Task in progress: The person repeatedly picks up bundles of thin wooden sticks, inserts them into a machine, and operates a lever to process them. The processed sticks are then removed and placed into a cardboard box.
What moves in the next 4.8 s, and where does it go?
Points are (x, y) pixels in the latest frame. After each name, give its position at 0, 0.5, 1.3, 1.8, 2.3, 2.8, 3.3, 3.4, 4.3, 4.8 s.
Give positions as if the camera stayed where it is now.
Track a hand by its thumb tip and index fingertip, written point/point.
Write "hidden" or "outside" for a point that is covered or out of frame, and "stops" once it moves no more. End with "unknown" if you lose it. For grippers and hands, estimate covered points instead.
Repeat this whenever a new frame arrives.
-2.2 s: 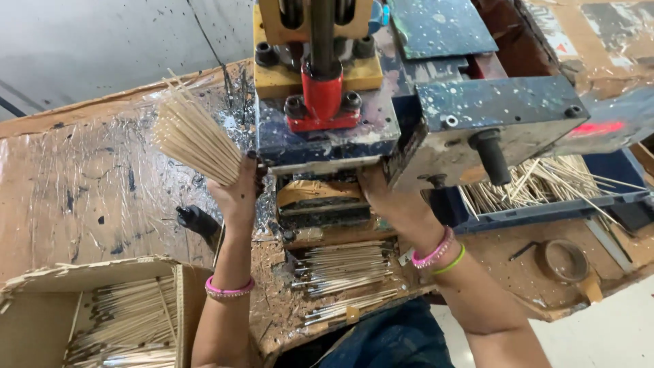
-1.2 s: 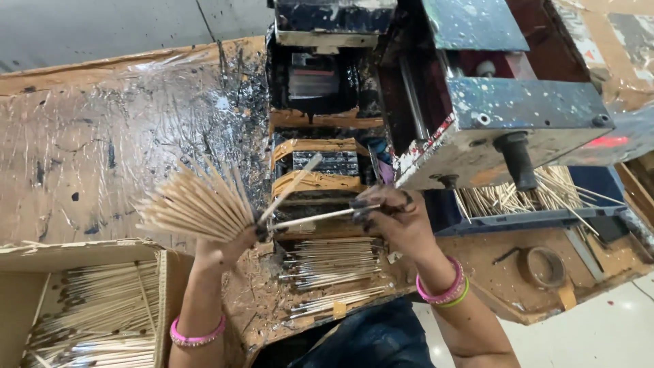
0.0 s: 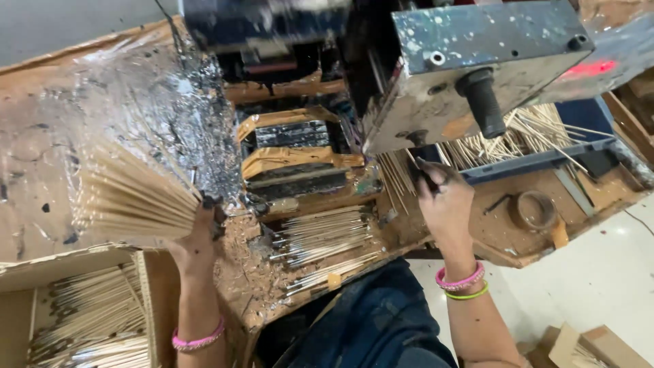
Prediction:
fanned bundle of wooden sticks: (141, 199) (168, 184) (167, 110) (135, 225) (169, 171) (167, 113) (164, 144) (166, 175) (158, 102) (170, 99)
thin wooden stick: hidden (297, 196) (369, 174) (413, 160) hidden hidden hidden hidden hidden hidden
thin wooden stick: hidden hidden hidden hidden (294, 190) (255, 143) (272, 126) (282, 144) hidden hidden
thin wooden stick: hidden hidden hidden hidden hidden hidden hidden hidden (274, 130) (307, 132)
left hand: (202, 206)/(207, 209) (230, 208)/(226, 205) (227, 139)/(221, 138) (204, 221)/(202, 225) (229, 199)/(225, 189) (223, 141)/(219, 146) (218, 162)/(214, 158) (216, 182)/(206, 175) (217, 142)/(211, 139) (226, 130)/(216, 124)
right hand: (415, 178)/(416, 165) (346, 188)/(338, 175) (346, 141)/(348, 135) (411, 175)/(414, 161) (349, 187)/(341, 176) (346, 163)/(326, 136) (337, 131)/(334, 126) (355, 154)/(352, 142) (343, 131)/(313, 121) (350, 153)/(337, 129)

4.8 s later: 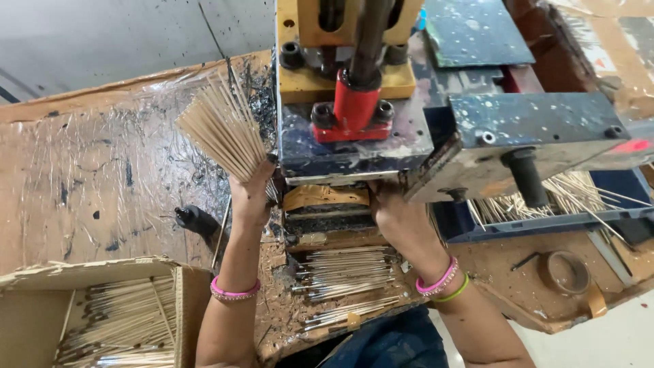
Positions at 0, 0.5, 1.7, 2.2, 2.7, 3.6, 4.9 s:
fanned bundle of wooden sticks: (227, 131) (189, 206) (220, 135) (213, 178) (303, 251) (230, 130) (200, 138)
thin wooden stick: (344, 172) (374, 177) hidden hidden hidden hidden hidden
thin wooden stick: hidden hidden (287, 170) (321, 177) hidden hidden hidden
left hand: (270, 162)/(262, 156) (238, 219)/(234, 220) (265, 173)/(258, 161) (254, 208)/(242, 192) (294, 270)/(304, 258) (274, 166)/(270, 164) (253, 172)/(245, 167)
right hand: (382, 196)/(372, 172) (415, 208)/(416, 201) (380, 198)/(367, 180) (377, 198)/(380, 186) (391, 245)/(388, 227) (381, 194)/(378, 186) (366, 176)/(346, 159)

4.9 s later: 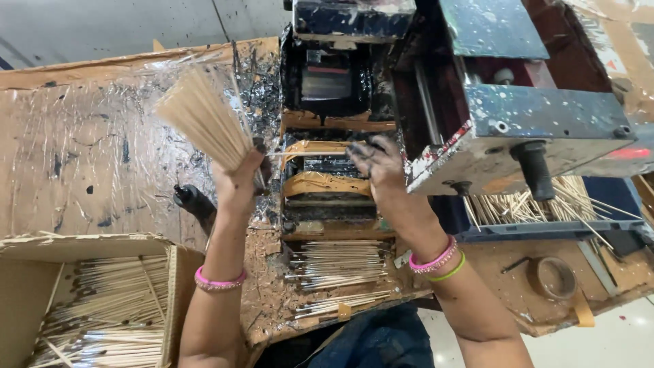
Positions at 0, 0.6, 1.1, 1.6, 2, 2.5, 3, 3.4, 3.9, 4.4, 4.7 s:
fanned bundle of wooden sticks: (209, 121) (187, 185) (171, 231) (265, 218) (306, 275) (275, 256) (256, 251) (210, 167) (241, 126) (243, 121) (209, 185)
thin wooden stick: (312, 153) (379, 185) (437, 213) hidden hidden hidden hidden hidden hidden hidden hidden
thin wooden stick: hidden hidden hidden (338, 231) (351, 244) (343, 246) (335, 248) (324, 200) (307, 162) (389, 191) (442, 210)
left hand: (260, 159)/(251, 153) (261, 157)/(261, 154) (224, 244)/(219, 244) (286, 248)/(287, 241) (304, 268)/(308, 256) (275, 279)/(271, 256) (282, 274)/(283, 264) (259, 195)/(254, 186) (272, 160)/(272, 156) (272, 157)/(270, 147) (250, 215)/(242, 204)
right hand: (371, 171)/(352, 153) (373, 200)/(374, 183) (435, 227)/(444, 209) (387, 225)/(380, 213) (311, 282)/(303, 264) (291, 262)/(283, 246) (359, 246)/(355, 231) (367, 206)/(362, 197) (386, 200)/(379, 188) (389, 167)/(401, 161) (443, 218)/(447, 212)

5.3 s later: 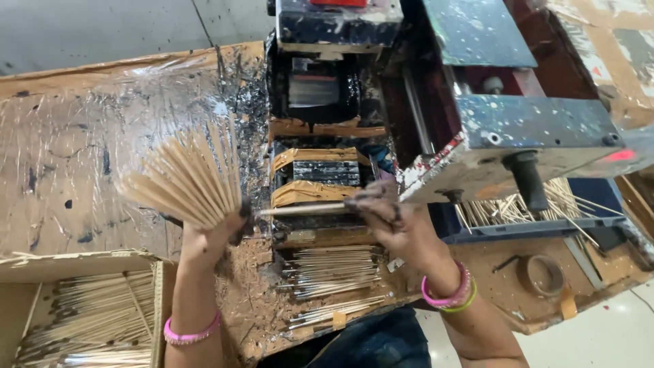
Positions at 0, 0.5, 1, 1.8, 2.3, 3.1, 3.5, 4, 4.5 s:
fanned bundle of wooden sticks: (191, 181) (206, 119) (196, 150) (180, 173) (207, 119) (196, 229) (214, 198) (206, 129) (202, 133)
thin wooden stick: hidden hidden hidden (308, 198) (356, 200) (423, 202) hidden hidden hidden
left hand: (239, 217)/(233, 200) (252, 154)/(246, 151) (244, 177)/(236, 166) (244, 206)/(246, 189) (252, 156)/(246, 149) (250, 242)/(249, 236) (256, 236)/(263, 209) (255, 155)/(242, 151) (250, 166)/(239, 154)
right hand: (367, 215)/(354, 201) (373, 192)/(361, 167) (371, 174)/(363, 155) (357, 208)/(350, 186) (371, 184)/(367, 168) (426, 215)/(432, 202) (368, 220)/(360, 207) (380, 196)/(366, 167) (386, 158)/(382, 142)

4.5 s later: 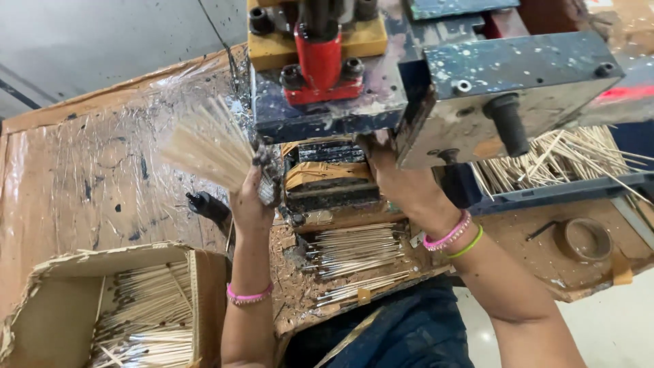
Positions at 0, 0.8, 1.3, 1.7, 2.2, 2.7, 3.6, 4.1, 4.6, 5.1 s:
fanned bundle of wooden sticks: (213, 146) (206, 173) (214, 134) (212, 137) (223, 227) (203, 165) (216, 140) (210, 221) (208, 162) (228, 129)
thin wooden stick: hidden (309, 193) (305, 167) (302, 147) (415, 184) hidden hidden hidden hidden hidden
thin wooden stick: hidden hidden hidden hidden hidden (303, 190) (305, 149) hidden hidden hidden
left hand: (258, 172)/(248, 163) (250, 196)/(243, 188) (254, 155)/(254, 158) (248, 156)/(247, 154) (266, 250)/(262, 224) (252, 198)/(249, 183) (254, 159)/(251, 158) (261, 240)/(255, 226) (253, 189)/(248, 179) (265, 160)/(267, 155)
right hand: (379, 150)/(374, 135) (366, 201)/(352, 185) (368, 175)/(351, 153) (361, 161)/(351, 142) (421, 216)/(418, 200) (368, 200)/(352, 182) (354, 148)/(370, 156) (423, 217)/(425, 200) (367, 191)/(345, 174) (375, 174)/(366, 161)

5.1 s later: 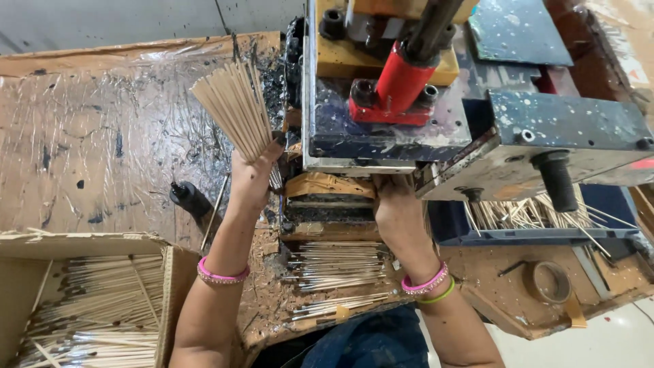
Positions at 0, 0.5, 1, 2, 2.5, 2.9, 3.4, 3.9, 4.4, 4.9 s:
fanned bundle of wooden sticks: (238, 112) (205, 168) (303, 228) (226, 123) (203, 207) (270, 205) (223, 116) (228, 121) (203, 262) (185, 141)
thin wooden stick: hidden hidden (351, 237) (315, 145) (439, 206) hidden hidden hidden hidden hidden
thin wooden stick: hidden hidden hidden hidden hidden (357, 235) (339, 189) (322, 146) hidden hidden
left hand: (271, 151)/(273, 147) (247, 187)/(242, 176) (300, 253)/(312, 237) (260, 146)/(257, 142) (243, 233)/(238, 224) (290, 250)/(298, 230) (265, 148)/(264, 149) (264, 154)/(267, 164) (246, 252)/(247, 255) (248, 175)/(247, 171)
right hand: (381, 185)/(374, 171) (387, 191)/(385, 184) (381, 232)/(375, 222) (371, 162)/(372, 156) (432, 228)/(441, 215) (391, 238)/(390, 228) (378, 185)/(365, 162) (377, 159)/(388, 164) (409, 246)/(418, 225) (366, 195)/(348, 178)

